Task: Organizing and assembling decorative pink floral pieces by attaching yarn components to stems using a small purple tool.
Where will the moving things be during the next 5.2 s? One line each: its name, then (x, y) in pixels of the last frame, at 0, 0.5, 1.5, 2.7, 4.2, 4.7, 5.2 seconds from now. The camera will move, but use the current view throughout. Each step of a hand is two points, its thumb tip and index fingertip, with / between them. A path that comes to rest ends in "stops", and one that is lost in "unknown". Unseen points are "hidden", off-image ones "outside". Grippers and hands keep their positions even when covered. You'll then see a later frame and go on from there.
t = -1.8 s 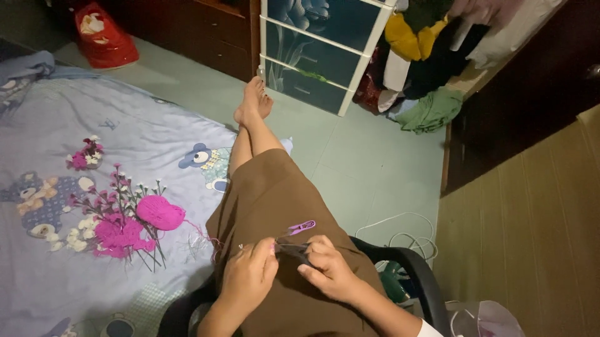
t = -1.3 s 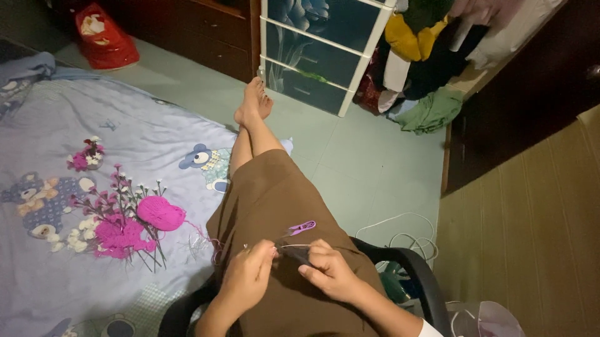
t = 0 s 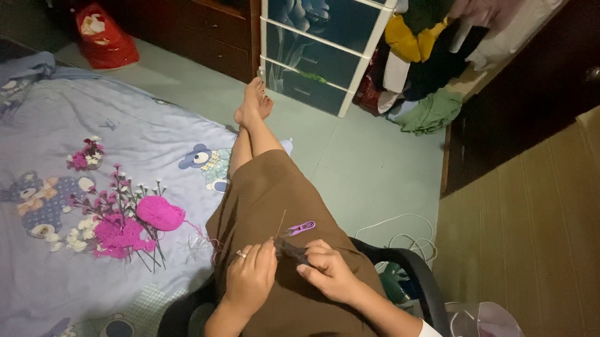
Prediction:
black pliers: (294, 252) (298, 254) (297, 254) (313, 247) (306, 248) (305, 245) (311, 245)
pink yarn tuft with wire stem: (273, 241) (277, 251) (271, 245) (266, 253) (259, 250) (255, 243) (168, 234)
left hand: (273, 250)/(272, 242) (271, 250)/(280, 263) (270, 252)/(270, 246) (275, 252)/(280, 251) (264, 246)/(269, 248) (259, 235)/(266, 243) (158, 225)/(171, 226)
right hand: (299, 267)/(319, 274) (302, 266)/(327, 271) (301, 268)/(321, 274) (312, 255)/(337, 261) (308, 257)/(330, 270) (308, 253)/(324, 269) (314, 256)/(330, 259)

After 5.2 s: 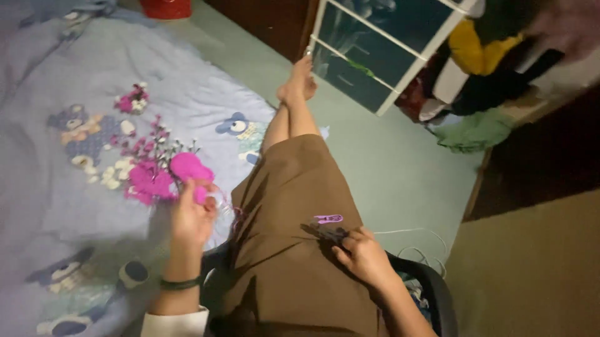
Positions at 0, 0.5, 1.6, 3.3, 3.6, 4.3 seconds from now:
black pliers: (333, 237) (329, 240) (256, 178) (245, 170) stops
pink yarn tuft with wire stem: (201, 193) (177, 216) hidden hidden hidden hidden
pink yarn strand trailing from the ball: (228, 201) (228, 201) (228, 201) (232, 196) (237, 191) (245, 177)
left hand: (194, 182)/(205, 186) (175, 204)/(176, 206) (116, 287)/(103, 297) unknown
right hand: (335, 249)/(350, 256) (331, 253)/(349, 258) (263, 180)/(264, 189) (232, 197)/(234, 199) (234, 186)/(238, 184) (255, 165)/(240, 174)

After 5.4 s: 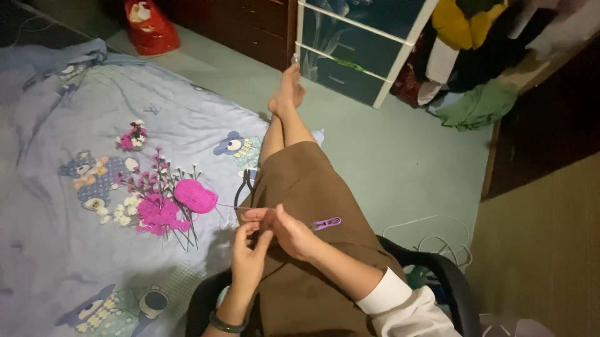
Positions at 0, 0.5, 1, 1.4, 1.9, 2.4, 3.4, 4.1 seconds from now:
pink yarn strand trailing from the ball: (249, 209) (258, 216) (263, 222) (260, 224) (249, 219) (253, 217) (259, 215) (257, 211)
left hand: (269, 232)/(260, 225) (270, 239)/(272, 241) (278, 243)/(287, 244) (276, 243)/(280, 241) (258, 233)/(266, 228) (260, 240)/(271, 234) (268, 238)/(278, 237) (270, 241)/(281, 242)
right hand: (279, 205)/(246, 218) (273, 235)/(264, 234) (282, 222)/(277, 227) (278, 224)/(277, 233) (272, 244)/(270, 244) (279, 241)/(270, 246) (282, 231)/(280, 235) (280, 226)/(282, 233)

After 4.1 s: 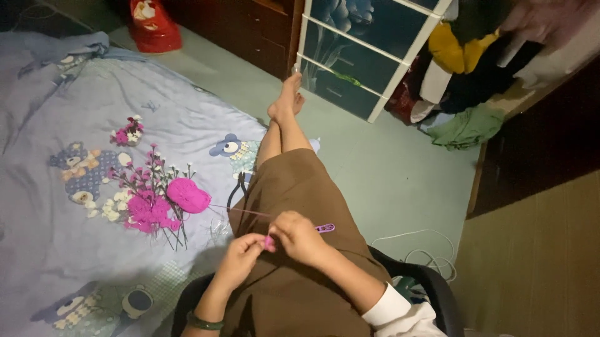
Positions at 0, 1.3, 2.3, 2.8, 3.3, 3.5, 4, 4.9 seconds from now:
purple thread snips: (324, 228) (324, 228) (315, 230) (318, 218) (276, 245) stops
pink yarn strand trailing from the ball: (251, 213) (245, 217) (233, 227) (222, 221) (225, 222) (227, 222) stops
small wound pink yarn bundle: (268, 242) (264, 234) (265, 235) (258, 231) (254, 229) (258, 232) (266, 237) (268, 237)
left hand: (263, 243)/(273, 245) (257, 237)/(264, 232) (263, 237)/(270, 238) (255, 233)/(262, 233) (247, 232)/(258, 227) (255, 243)/(262, 227) (267, 245)/(269, 233) (269, 245)/(272, 234)
right hand: (274, 228)/(275, 235) (266, 239)/(274, 244) (319, 244)/(316, 231) (319, 221)/(315, 217) (279, 251)/(285, 258) stops

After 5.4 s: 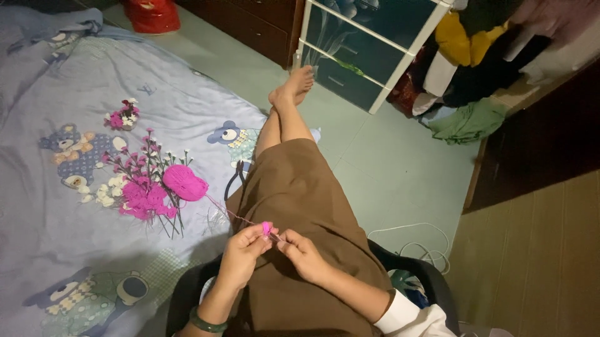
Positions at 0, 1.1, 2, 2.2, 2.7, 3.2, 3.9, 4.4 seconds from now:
purple thread snips: (279, 239) (327, 240) (329, 236) (328, 236) (327, 235) hidden hidden (342, 249)
small wound pink yarn bundle: (266, 228) hidden hidden hidden hidden (279, 205) (298, 205) (291, 214)
thin silver wire: hidden hidden hidden hidden (211, 219) (289, 209) (301, 226) (295, 235)
left hand: (266, 237)/(270, 225) (189, 240)/(197, 235) (215, 221)/(209, 225) (205, 230)/(206, 232) (209, 220)/(200, 222) (284, 210)/(278, 214) (289, 200)/(291, 219) (282, 213)/(286, 227)
right hand: (281, 243)/(285, 251) (323, 246)/(332, 238) (323, 237)/(330, 234) (324, 236)/(332, 235) (323, 235)/(331, 234) (296, 202)/(290, 196) (305, 227)/(306, 229) (299, 235)/(302, 242)

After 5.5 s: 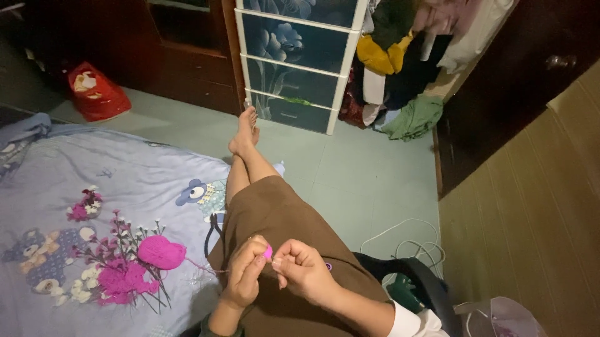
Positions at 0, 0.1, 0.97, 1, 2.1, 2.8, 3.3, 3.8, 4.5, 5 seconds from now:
black pliers: (213, 233) (213, 233) (213, 233) (213, 233) (213, 233) (213, 233) (213, 233) (213, 233) (226, 240) (215, 232)
small wound pink yarn bundle: (268, 252) (269, 252) (277, 248) (277, 248) (293, 259) hidden hidden (179, 219) (178, 245) (191, 237)
thin silver wire: (272, 261) (273, 261) (280, 255) (281, 255) hidden hidden (268, 243) (192, 216) (197, 227) (200, 235)
left hand: (261, 256)/(266, 265) (262, 255)/(267, 264) (273, 254)/(276, 253) (274, 254)/(276, 253) (277, 266)/(280, 271) (268, 249)/(268, 253) (244, 245)/(246, 250) (178, 219)/(186, 222) (177, 245)/(190, 246) (188, 240)/(196, 237)
right hand: (274, 262)/(278, 266) (274, 261)/(279, 266) (283, 253)/(289, 258) (283, 253)/(289, 258) (295, 263)/(299, 266) (280, 254)/(283, 253) (278, 248)/(279, 251) (275, 193)/(280, 209) (213, 251)/(231, 247) (217, 230)/(214, 234)

